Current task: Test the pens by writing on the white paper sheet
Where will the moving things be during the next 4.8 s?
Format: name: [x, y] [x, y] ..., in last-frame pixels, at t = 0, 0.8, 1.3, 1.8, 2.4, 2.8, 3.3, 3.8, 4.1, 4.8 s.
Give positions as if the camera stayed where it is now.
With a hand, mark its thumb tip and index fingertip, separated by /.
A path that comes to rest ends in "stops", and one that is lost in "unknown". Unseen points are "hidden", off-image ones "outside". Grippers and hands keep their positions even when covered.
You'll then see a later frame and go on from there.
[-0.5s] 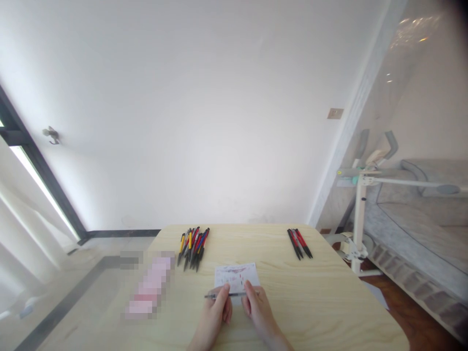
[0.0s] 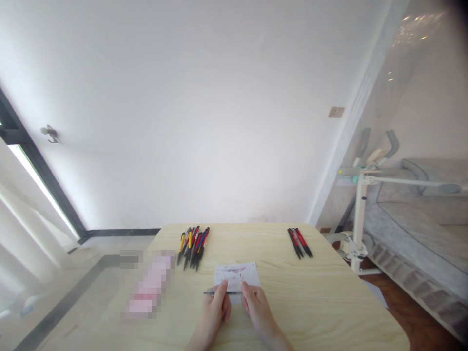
left hand: [225, 280]/[224, 312] [226, 280]/[223, 309] [227, 281]/[224, 306] [230, 284]/[226, 306] [230, 284]/[229, 311] [229, 284]/[227, 313] [227, 282]/[224, 310] [229, 283]/[226, 309] [233, 290]/[231, 318] [231, 287]/[226, 314]
right hand: [243, 282]/[248, 308] [241, 285]/[244, 303] [248, 278]/[252, 303] [249, 276]/[253, 307] [247, 277]/[251, 300] [247, 277]/[249, 298] [248, 279]/[248, 299] [249, 279]/[250, 301] [251, 275]/[251, 300] [242, 280]/[248, 306]

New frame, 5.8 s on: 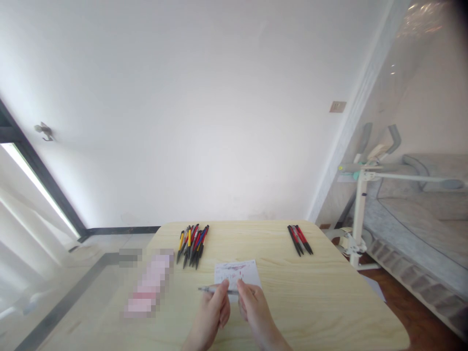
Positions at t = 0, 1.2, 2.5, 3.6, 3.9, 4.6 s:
gray and clear pen: [226, 292] [229, 298] [233, 297] [231, 295] [230, 293] [235, 279]
left hand: [226, 280]/[221, 310] [237, 298]/[232, 316] [227, 281]/[226, 276] [223, 283]/[224, 282] [223, 283]/[225, 281] [218, 275]/[217, 266]
right hand: [238, 280]/[246, 305] [246, 276]/[254, 300] [242, 298]/[251, 320] [241, 298]/[251, 319] [242, 296]/[247, 320] [243, 286]/[251, 308]

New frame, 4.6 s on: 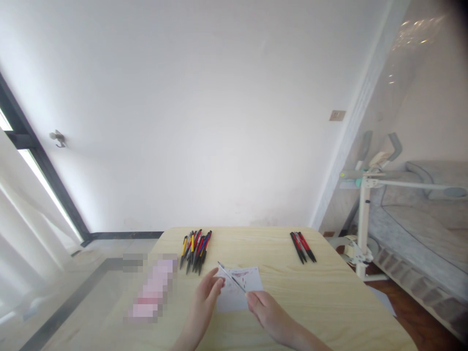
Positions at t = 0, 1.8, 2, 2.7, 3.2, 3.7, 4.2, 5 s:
gray and clear pen: [238, 285] [245, 309] [246, 310] [240, 296] [236, 292] [232, 286] [232, 288] [232, 290]
left hand: [221, 281]/[221, 271] [241, 313]/[235, 313] [244, 314]/[237, 319] [238, 299]/[238, 289] [229, 280]/[227, 302] [226, 281]/[229, 302] [231, 284]/[230, 306] [224, 284]/[229, 301]
right hand: [246, 292]/[255, 314] [250, 313]/[257, 330] [251, 315]/[260, 329] [248, 300]/[254, 308] [247, 304]/[251, 319] [252, 280]/[253, 298] [251, 284]/[253, 303] [250, 287]/[252, 307]

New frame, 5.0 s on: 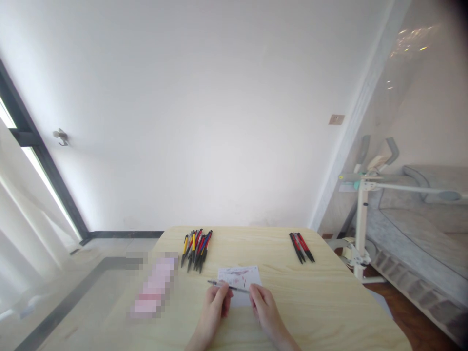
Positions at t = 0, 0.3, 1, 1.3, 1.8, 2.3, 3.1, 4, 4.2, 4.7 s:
left hand: [226, 281]/[230, 299] [225, 281]/[229, 285] [221, 281]/[224, 287] [224, 281]/[228, 293] [228, 281]/[229, 302] stops
right hand: [251, 285]/[253, 304] [250, 286]/[253, 305] [248, 287]/[252, 306] [249, 286]/[253, 305] [251, 284]/[252, 305] [250, 285]/[251, 305] [247, 289]/[246, 289] [249, 286]/[248, 301] [248, 287]/[247, 299] [247, 290]/[246, 289]

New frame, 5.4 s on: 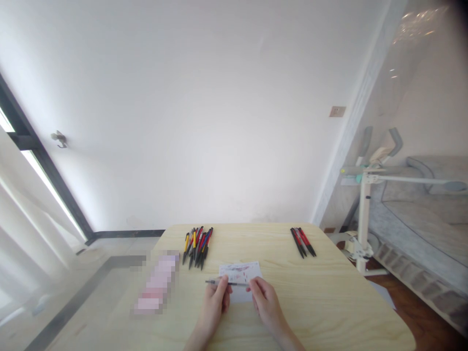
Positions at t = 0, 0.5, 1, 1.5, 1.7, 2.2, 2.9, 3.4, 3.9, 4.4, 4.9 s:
right hand: [251, 281]/[248, 293] [251, 281]/[249, 292] [251, 283]/[247, 284] [250, 283]/[247, 281] [252, 280]/[248, 289] [251, 279]/[248, 294] [249, 283]/[247, 285] [252, 280]/[249, 288] [252, 280]/[250, 294] [251, 281]/[248, 287] [252, 282]/[248, 284]

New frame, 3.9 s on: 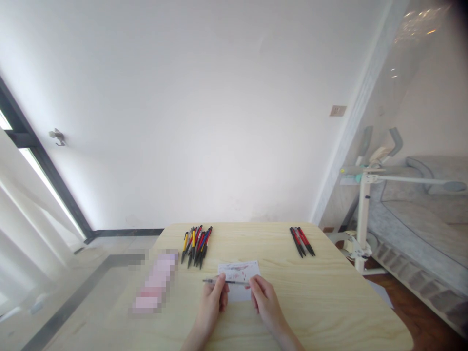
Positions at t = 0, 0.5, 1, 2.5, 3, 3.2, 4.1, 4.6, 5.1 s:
gray and clear pen: [229, 282] [229, 281] [229, 281] [232, 284] [237, 282] [239, 282] [237, 277] stops
left hand: [225, 275]/[227, 294] [224, 275]/[227, 294] [224, 275]/[227, 294] [220, 275]/[228, 291] [233, 284]/[235, 292] [238, 288]/[239, 294] [239, 288]/[240, 290] [235, 284]/[235, 286] [235, 284]/[235, 290]
right hand: [251, 279]/[249, 293] [250, 281]/[247, 287] [250, 281]/[247, 283] [251, 281]/[252, 284] [259, 270]/[259, 272] [260, 266]/[258, 267] [240, 271]/[236, 267] stops

